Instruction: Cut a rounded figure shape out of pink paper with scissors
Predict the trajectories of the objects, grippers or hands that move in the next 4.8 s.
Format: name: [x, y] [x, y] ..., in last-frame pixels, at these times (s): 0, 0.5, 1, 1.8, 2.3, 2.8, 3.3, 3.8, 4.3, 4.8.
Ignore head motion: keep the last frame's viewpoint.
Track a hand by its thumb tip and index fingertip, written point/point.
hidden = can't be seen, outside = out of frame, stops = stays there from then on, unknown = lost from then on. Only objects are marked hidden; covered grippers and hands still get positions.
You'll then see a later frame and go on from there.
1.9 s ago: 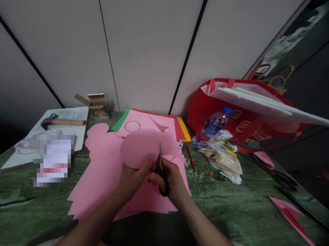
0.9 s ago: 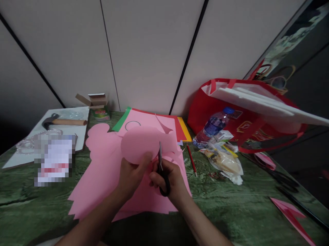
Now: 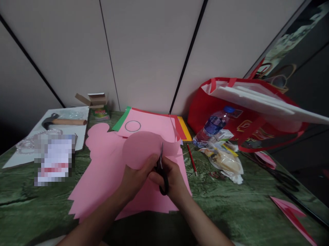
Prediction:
round pink paper cutout: [142, 150] [143, 149] [142, 147] [143, 145] [144, 146] [147, 147] [147, 146] [147, 145] [147, 143] [147, 141]
left hand: [156, 155]/[154, 161] [154, 156]/[152, 161] [154, 154]/[154, 167] [151, 152]/[149, 167] [152, 154]/[152, 162] [155, 156]/[154, 162] [154, 156]/[154, 161] [154, 155]/[153, 162] [153, 153]/[155, 167] [152, 151]/[150, 163]
right hand: [145, 176]/[156, 171] [145, 175]/[155, 171] [146, 174]/[156, 172] [151, 173]/[156, 174] [149, 172]/[153, 168] [151, 171]/[157, 167] [151, 170]/[156, 166] [152, 168]/[157, 167] stops

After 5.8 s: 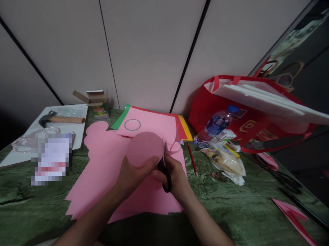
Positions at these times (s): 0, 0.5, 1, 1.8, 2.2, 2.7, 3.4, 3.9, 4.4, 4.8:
black-handled scissors: [164, 166] [165, 165] [165, 165] [165, 165] [163, 166] [163, 166] [164, 166] [164, 166] [173, 161] [172, 160]
left hand: [156, 158]/[152, 157] [156, 159]/[152, 158] [154, 158]/[148, 169] [152, 155]/[148, 168] [150, 151]/[148, 168] [152, 157]/[147, 162] [154, 157]/[148, 167] [152, 156]/[146, 166] [155, 154]/[149, 169] [155, 153]/[151, 171]
right hand: [148, 174]/[158, 169] [150, 174]/[157, 170] [150, 173]/[159, 170] [152, 168]/[159, 171] [149, 171]/[158, 173] [148, 174]/[154, 170] [149, 174]/[156, 171] [150, 171]/[158, 171] [159, 160]/[163, 162] [158, 161]/[162, 161]

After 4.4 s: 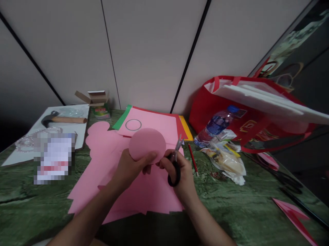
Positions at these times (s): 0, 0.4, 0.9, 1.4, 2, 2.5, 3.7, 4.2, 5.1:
black-handled scissors: [174, 160] [173, 159] [164, 165] [163, 165] [164, 164] [176, 158] [177, 158] [171, 160] [167, 161]
round pink paper cutout: [148, 146] [146, 146] [146, 147] [145, 147] [146, 147] [150, 148] [155, 149] [150, 141] [152, 143]
left hand: [156, 153]/[150, 167] [157, 152]/[152, 170] [156, 153]/[151, 170] [154, 153]/[149, 172] [156, 155]/[147, 174] [158, 157]/[149, 173] [147, 145]/[147, 152] [153, 148]/[155, 163] [151, 151]/[147, 164]
right hand: [161, 158]/[164, 161] [159, 160]/[163, 160] [151, 172]/[157, 169] [149, 174]/[156, 168] [150, 173]/[159, 170] [164, 155]/[167, 158] [163, 157]/[167, 154] [158, 160]/[162, 159] [154, 164]/[158, 163]

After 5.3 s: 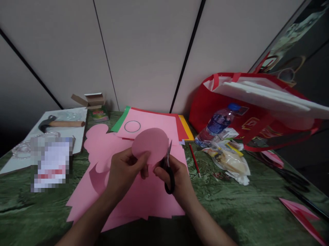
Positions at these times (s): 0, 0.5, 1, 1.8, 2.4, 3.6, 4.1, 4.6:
black-handled scissors: [167, 165] [168, 166] [168, 166] [184, 160] [169, 165] [169, 165] [172, 160] [178, 157]
round pink paper cutout: [150, 146] [151, 146] [150, 147] [158, 152] [146, 148] [146, 151] [116, 137] [99, 146]
left hand: [149, 154]/[145, 168] [149, 155]/[145, 168] [149, 155]/[145, 169] [155, 158]/[147, 171] [151, 151]/[151, 169] [152, 154]/[152, 170] [120, 137]/[124, 141] [133, 144]/[127, 139]
right hand: [153, 170]/[158, 168] [152, 170]/[161, 170] [153, 170]/[159, 170] [172, 157]/[174, 159] [154, 168]/[158, 168] [156, 169]/[160, 170] [161, 159]/[163, 160] [167, 153]/[169, 155]

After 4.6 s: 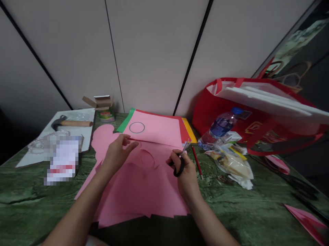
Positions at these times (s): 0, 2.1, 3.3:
pink paper sheet with curved cut edge: [138, 180] [144, 177] [131, 135]
left hand: [138, 144]/[133, 139] [140, 142]/[148, 144] [131, 136]/[135, 132]
right hand: [171, 152]/[172, 155] [171, 163]/[174, 151] [173, 151]/[173, 152]

